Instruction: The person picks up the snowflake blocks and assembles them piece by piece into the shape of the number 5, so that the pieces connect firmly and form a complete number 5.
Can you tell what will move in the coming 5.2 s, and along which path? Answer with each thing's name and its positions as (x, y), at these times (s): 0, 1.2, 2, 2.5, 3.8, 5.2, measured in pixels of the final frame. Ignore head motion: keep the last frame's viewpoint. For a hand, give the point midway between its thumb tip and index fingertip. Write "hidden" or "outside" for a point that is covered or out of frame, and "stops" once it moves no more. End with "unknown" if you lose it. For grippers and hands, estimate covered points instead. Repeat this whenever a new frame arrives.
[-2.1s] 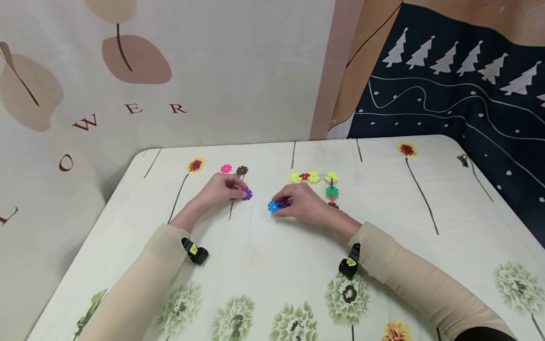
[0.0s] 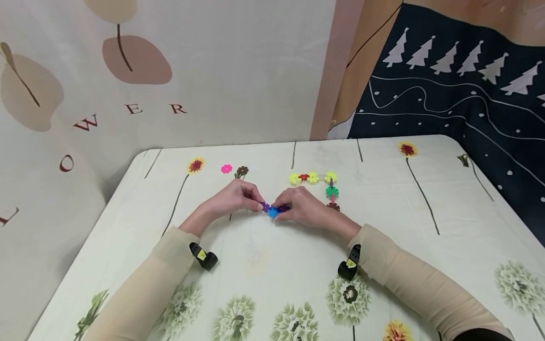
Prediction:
purple snowflake block: (266, 207) (265, 204) (265, 206) (267, 209) (273, 215) (270, 206)
pink snowflake block: (227, 169) (227, 169) (227, 169) (227, 169) hidden (257, 205)
left hand: (255, 207) (254, 205) (254, 206) (256, 210) (226, 174) (250, 201)

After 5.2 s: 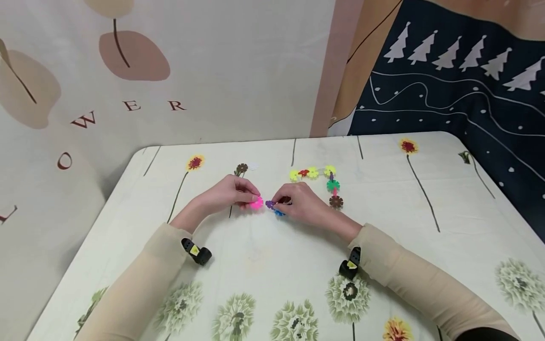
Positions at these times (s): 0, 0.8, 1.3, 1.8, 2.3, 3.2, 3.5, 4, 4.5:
brown snowflake block: (242, 168) (242, 168) (242, 168) (242, 168) (242, 168) (242, 168) (242, 167) (241, 171) (242, 183)
left hand: (249, 199) (252, 201) (255, 202) (258, 203) (254, 202) (235, 174) (234, 166) (235, 172) (234, 181)

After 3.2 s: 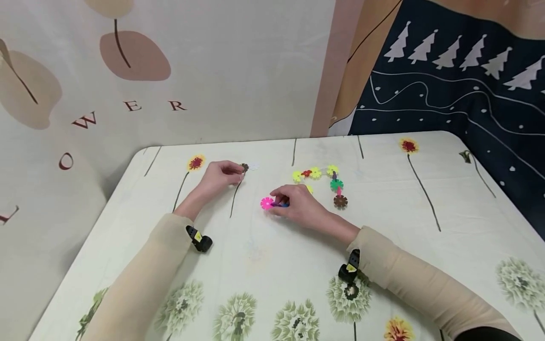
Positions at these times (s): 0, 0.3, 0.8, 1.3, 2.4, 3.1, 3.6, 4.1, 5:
brown snowflake block: (244, 168) (243, 167) (242, 171) (243, 183) (256, 197) (258, 198) stops
left hand: (236, 174) (235, 166) (236, 172) (235, 181) (248, 195) (249, 197) stops

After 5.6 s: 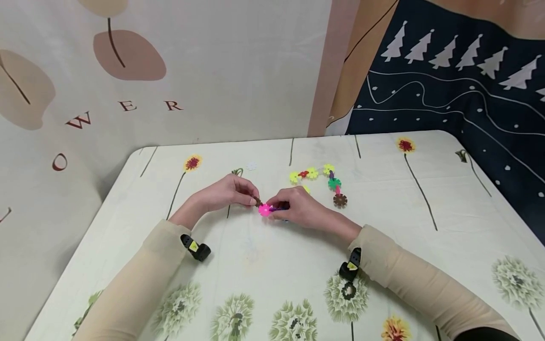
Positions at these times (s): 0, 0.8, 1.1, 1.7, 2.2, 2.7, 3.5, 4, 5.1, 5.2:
multicolored snowflake block chain: (303, 175) (303, 175) (303, 174) (304, 173) (304, 174) (307, 171) (304, 162) (298, 161) stops
pink snowflake block: (265, 210) (266, 213) (268, 214) (267, 212) (272, 218) (277, 217) (287, 213) stops
brown snowflake block: (258, 203) (261, 206) (262, 206) (260, 204) (265, 208) (269, 207) (277, 205) stops
white snowflake block: (251, 167) (251, 167) (251, 167) (251, 167) (251, 167) (252, 167) (252, 183) (262, 205) (267, 205) (267, 206)
left hand: (249, 202) (253, 206) (251, 206) (250, 204) (254, 207) (242, 166) (245, 184) (254, 201) (261, 202) (262, 202)
right hand: (259, 214) (262, 215) (263, 216) (262, 213) (259, 213) (264, 212) (272, 208) stops

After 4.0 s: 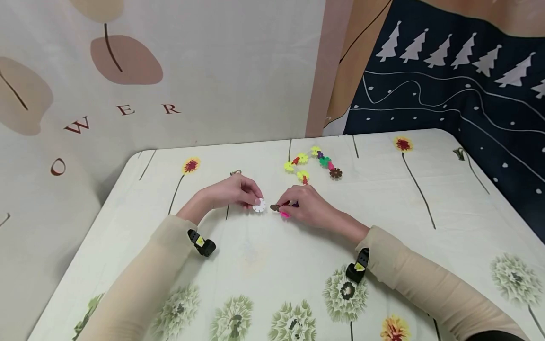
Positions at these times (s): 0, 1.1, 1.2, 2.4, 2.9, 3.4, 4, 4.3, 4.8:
multicolored snowflake block chain: (295, 162) (296, 163) (296, 163) (295, 164) (295, 164) (297, 169) (302, 173) stops
pink snowflake block: (284, 214) (284, 215) (284, 215) (286, 217) (288, 218) (307, 223) (329, 222) (331, 223) hidden
brown snowflake block: (275, 207) (275, 207) (275, 207) (278, 208) (280, 210) (299, 216) (322, 219) stops
white snowflake block: (260, 206) (265, 206) (265, 207) (269, 208) (271, 209) (290, 218) (312, 222) (315, 223) (317, 223)
left hand: (252, 203) (259, 203) (260, 203) (262, 204) (258, 198) (253, 183) (276, 170) (287, 165) (292, 164)
right hand: (270, 210) (271, 209) (271, 209) (273, 212) (277, 214) (296, 218) (318, 220) stops

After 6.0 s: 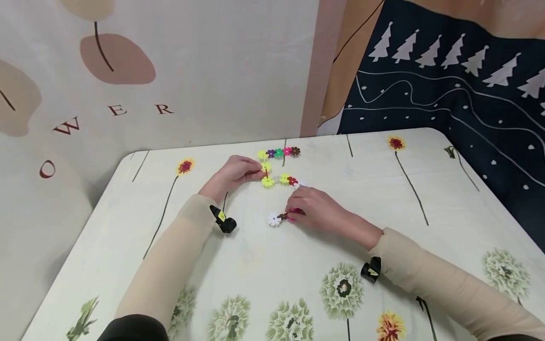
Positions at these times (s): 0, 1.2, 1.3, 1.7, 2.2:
left hand: (253, 166) (255, 152) stops
right hand: (282, 215) (285, 214) (285, 215) (284, 213) (305, 200)

